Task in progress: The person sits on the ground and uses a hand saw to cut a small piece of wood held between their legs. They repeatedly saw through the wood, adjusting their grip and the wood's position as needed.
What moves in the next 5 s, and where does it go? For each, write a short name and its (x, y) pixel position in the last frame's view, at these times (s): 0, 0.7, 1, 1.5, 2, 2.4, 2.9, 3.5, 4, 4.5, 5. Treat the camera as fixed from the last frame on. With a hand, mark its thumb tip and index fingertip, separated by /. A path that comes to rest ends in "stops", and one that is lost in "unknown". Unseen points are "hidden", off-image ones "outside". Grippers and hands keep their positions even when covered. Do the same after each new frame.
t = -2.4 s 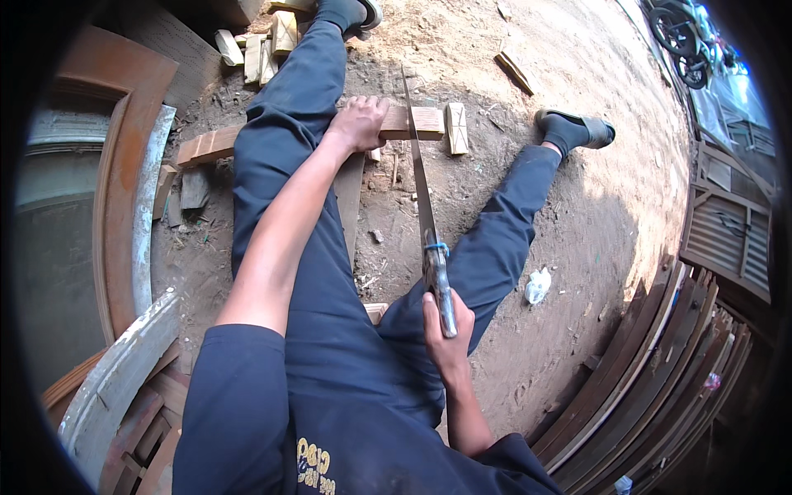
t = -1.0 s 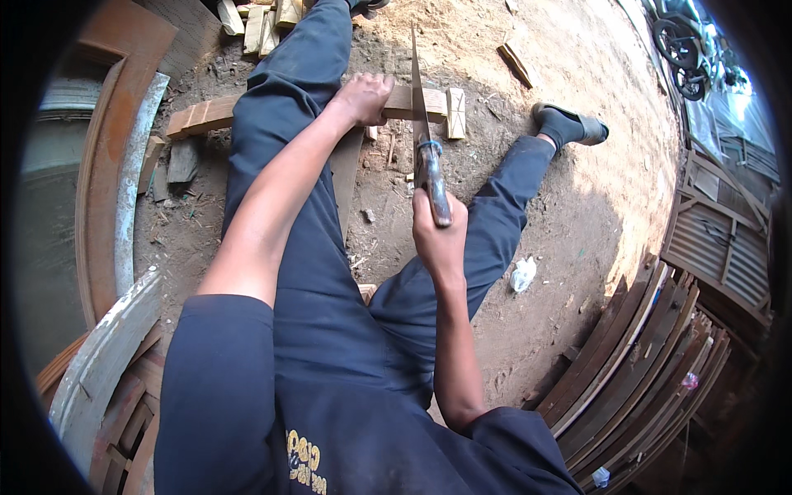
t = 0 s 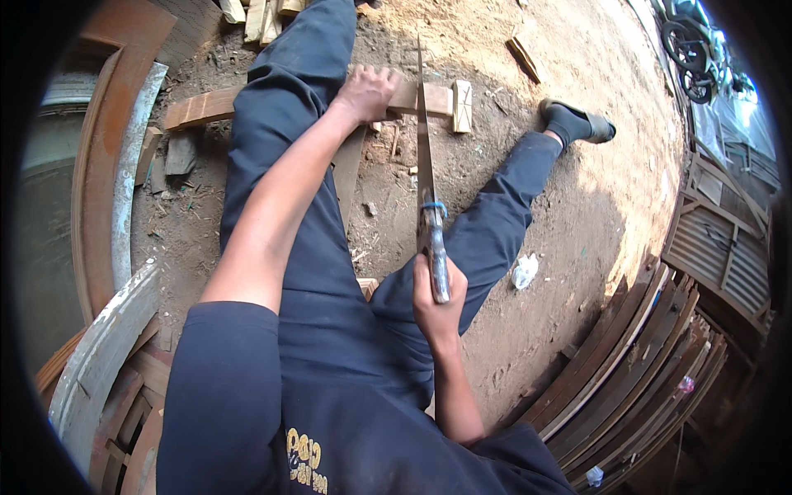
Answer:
hand saw: (427, 186) (446, 113) (429, 92) (421, 153) (466, 177) (430, 98) (415, 150) (464, 187) (425, 84) (405, 189) (485, 201)
left hand: (384, 104)/(381, 82) (389, 103)/(391, 76) (386, 99)/(389, 76) (385, 101)/(391, 80) (389, 105)/(390, 79) (389, 105)/(390, 76) (385, 117)/(393, 90) (390, 105)/(398, 78) (389, 107)/(398, 79) (389, 110)/(394, 86) (390, 104)/(391, 76)
right hand: (417, 257)/(417, 268) (440, 188)/(438, 201) (427, 155)/(427, 169) (418, 224)/(416, 237) (455, 278)/(451, 291) (432, 168)/(432, 183) (408, 221)/(409, 240) (453, 277)/(447, 289) (429, 147)/(426, 164) (388, 263)/(389, 276) (472, 302)/(460, 318)

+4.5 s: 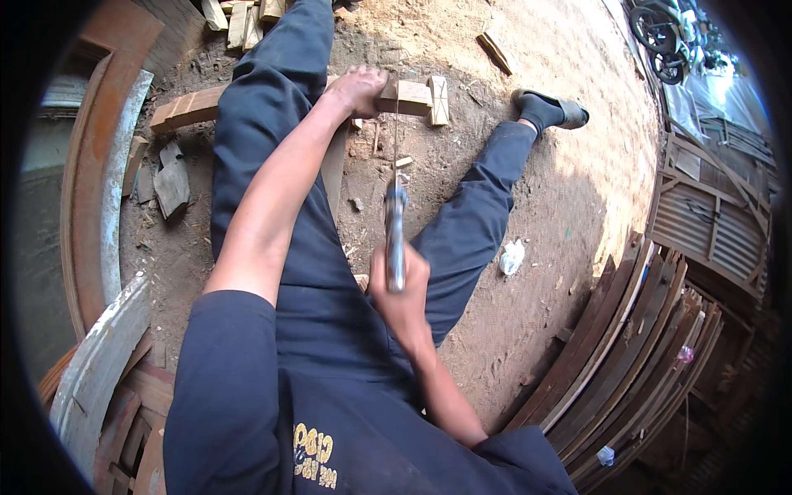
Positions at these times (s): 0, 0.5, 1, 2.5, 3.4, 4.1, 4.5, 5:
hand saw: (396, 173) (475, 178) (418, 71) (483, 158) (451, 156) (431, 151) (427, 151) (423, 154)
long curved wooden beam: (325, 94) (321, 85) (325, 89) (312, 89) (301, 91) (304, 97) stops
left hand: (373, 105)/(377, 82) (374, 99)/(374, 73) (377, 105)/(379, 74) (375, 103)/(373, 78) (389, 105)/(385, 73) (380, 117)/(388, 79) (383, 117)/(389, 81) (381, 100)/(386, 86)
right hand: (384, 247)/(386, 261) (470, 277)/(460, 295) (419, 127)/(413, 144) (493, 255)/(486, 261) (479, 223)/(470, 244) (471, 211)/(470, 232) (456, 219)/(452, 237) (451, 225)/(446, 244)

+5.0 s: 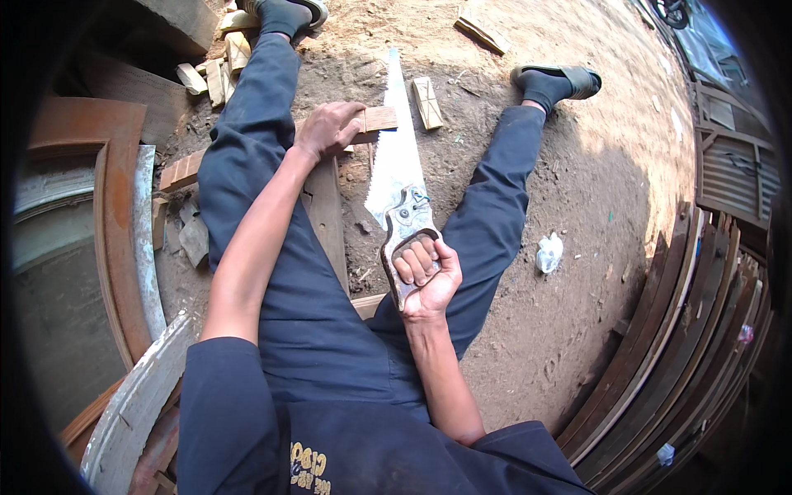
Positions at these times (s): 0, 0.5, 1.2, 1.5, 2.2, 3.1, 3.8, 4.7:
hand saw: (398, 171) (403, 154) (398, 155) (461, 143) (460, 149) (472, 158) (495, 160) (474, 167)
long curved wooden beam: (297, 132) (297, 131) (303, 135) (306, 131) (306, 131) (344, 126) outside (292, 137)
small square wood offcut: hidden hidden (372, 105) (377, 106) hidden hidden hidden (378, 74)
left hand: (358, 122)/(362, 106) (353, 85)/(359, 76) (358, 97)/(358, 92) (390, 123)/(376, 83) (372, 85)/(321, 32) (377, 141)/(384, 85) unknown
right hand: (443, 240)/(440, 261) (442, 222)/(441, 247) (409, 231)/(409, 249) (459, 214)/(456, 235) (456, 199)/(455, 207) (460, 199)/(461, 210) (483, 199)/(480, 204) (478, 210)/(474, 230)

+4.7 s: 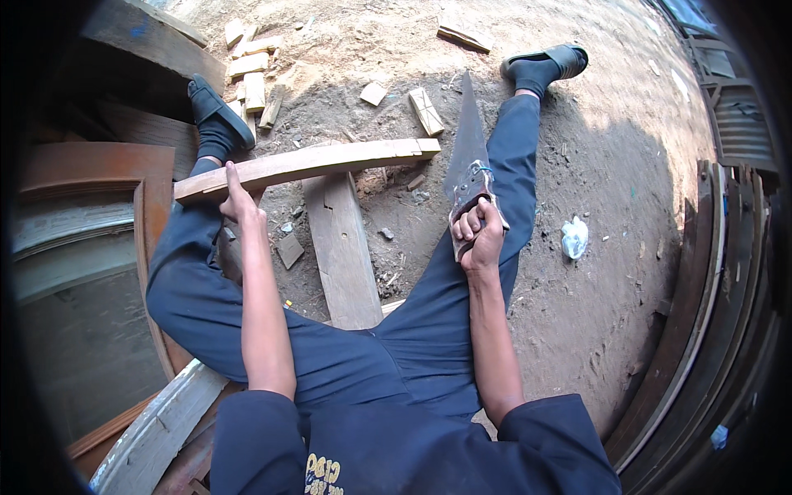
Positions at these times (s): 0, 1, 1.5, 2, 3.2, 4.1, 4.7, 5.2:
hand saw: (470, 158) (483, 154) (442, 142) (395, 150) (380, 150) (381, 153) (415, 156) (393, 154)
long curved wooden beam: (309, 162) (348, 168) (294, 182) (301, 188) (300, 182) (289, 183) (301, 179) (299, 175)
left hand: (228, 162)/(231, 178) (258, 187)/(270, 204) (227, 236)/(244, 229) (221, 220)/(236, 213) (261, 193)/(233, 216) (340, 137)/(337, 146) stops
right hand: (483, 199)/(482, 218) (496, 201)/(494, 222) (478, 208)/(478, 226) (443, 192)/(449, 211) (428, 178)/(430, 198) (436, 180)/(433, 201) (464, 197)/(453, 219) (441, 197)/(437, 219)

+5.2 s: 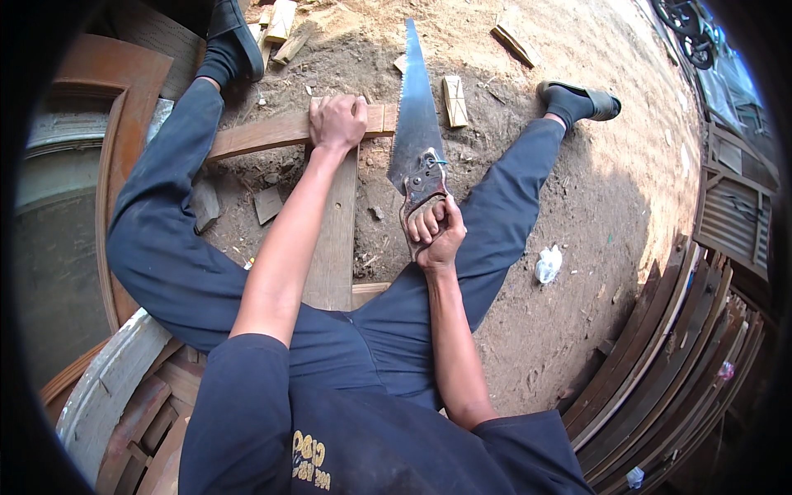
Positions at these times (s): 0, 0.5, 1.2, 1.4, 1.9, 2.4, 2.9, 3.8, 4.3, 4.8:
hand saw: (418, 136) (414, 141) (404, 141) (405, 146) (405, 148) (403, 139) (404, 138) (409, 160) (563, 197) (408, 104)
long curved wooden beam: (301, 125) (296, 127) (287, 127) (291, 125) (291, 122) (290, 124) (290, 126) (279, 130) (300, 125) (295, 123)
left hand: (361, 99)/(354, 109) (358, 99)/(353, 108) (360, 104)/(356, 108) (363, 106)/(359, 115) (362, 104)/(354, 118) (360, 101)/(352, 111) (358, 104)/(351, 107) (349, 130)/(342, 132) (364, 116)/(354, 116) (371, 132)/(363, 88)
right hand: (453, 196)/(442, 216) (450, 194)/(440, 217) (456, 196)/(438, 218) (465, 194)/(445, 215) (471, 189)/(447, 207) (457, 183)/(434, 205) (430, 195)/(418, 219) (474, 210)/(469, 233) (577, 259)/(562, 278) (413, 167)/(412, 186)

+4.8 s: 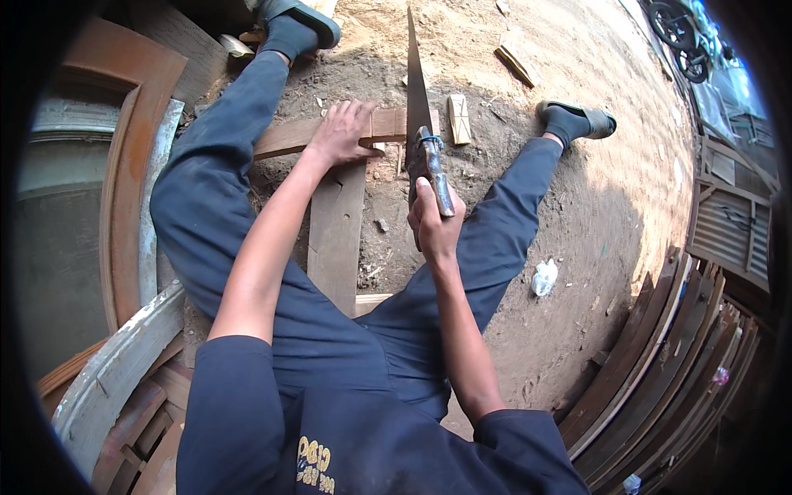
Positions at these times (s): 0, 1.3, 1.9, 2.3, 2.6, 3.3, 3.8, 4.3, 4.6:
hand saw: (420, 121) (435, 246) (415, 99) (402, 85) (415, 162) (432, 220) (430, 243) (407, 103) (408, 108)
right hand: (422, 182)/(420, 200) (458, 336)/(456, 353) (422, 147)/(418, 163) (413, 121)/(412, 135) (428, 230)/(429, 246) (439, 299)/(443, 312) (441, 328)/(445, 343) (416, 150)/(415, 167) (418, 168)/(417, 183)

